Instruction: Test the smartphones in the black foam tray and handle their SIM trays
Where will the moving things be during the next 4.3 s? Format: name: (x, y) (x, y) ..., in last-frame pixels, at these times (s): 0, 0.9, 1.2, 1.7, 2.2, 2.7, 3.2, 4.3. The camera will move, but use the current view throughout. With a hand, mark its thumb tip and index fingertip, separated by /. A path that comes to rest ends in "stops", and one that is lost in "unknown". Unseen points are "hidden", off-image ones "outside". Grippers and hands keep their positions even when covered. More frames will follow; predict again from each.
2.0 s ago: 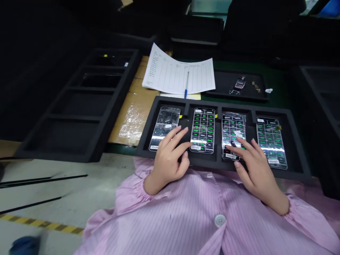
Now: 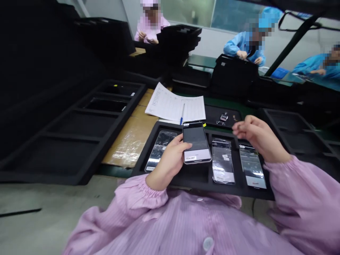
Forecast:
smartphone with yellow tab: (195, 144) (193, 138) (191, 135) (200, 148) (197, 150) stops
smartphone with wrinkled film: (223, 160) (223, 160) (223, 160) (223, 160) (223, 160) (229, 159) (233, 152) (225, 135)
small metal SIM tray: (234, 128) (205, 162) (209, 160) hidden hidden hidden hidden hidden
small metal SIM tray: hidden hidden hidden hidden hidden (257, 157) (246, 175) (235, 167)
left hand: (195, 146)/(192, 135) (192, 141)/(187, 139) (195, 142)/(187, 137) (202, 151)/(197, 141) (215, 163)/(216, 144) (237, 169)/(220, 146) (229, 153)/(225, 144) (227, 143)/(215, 132)
right hand: (236, 128)/(246, 131) (207, 162)/(210, 170) (207, 159)/(212, 167) (219, 148)/(223, 146) unknown

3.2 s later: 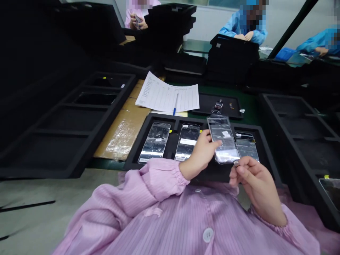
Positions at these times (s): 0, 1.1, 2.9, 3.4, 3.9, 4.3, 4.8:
smartphone with wrinkled film: (223, 140) (208, 120) (222, 150) stops
smartphone with yellow tab: (247, 148) (247, 148) (256, 152) (260, 133) (259, 129) (256, 129) (254, 134)
small metal SIM tray: (236, 164) (225, 156) hidden hidden hidden hidden hidden
small metal SIM tray: (232, 106) (232, 106) (272, 160) (261, 163) (259, 164) (257, 162) hidden
left hand: (221, 142)/(218, 133) (215, 130)/(203, 120) (264, 157)/(261, 149) (251, 134)/(251, 129) (253, 131)/(250, 125) (251, 132)/(248, 125) (248, 139)/(245, 131)
right hand: (236, 165)/(237, 168) (220, 155)/(223, 162) (272, 165)/(272, 157) (262, 164)/(263, 174) (260, 164)/(259, 173) (256, 162)/(255, 167) (234, 173)/(235, 192)

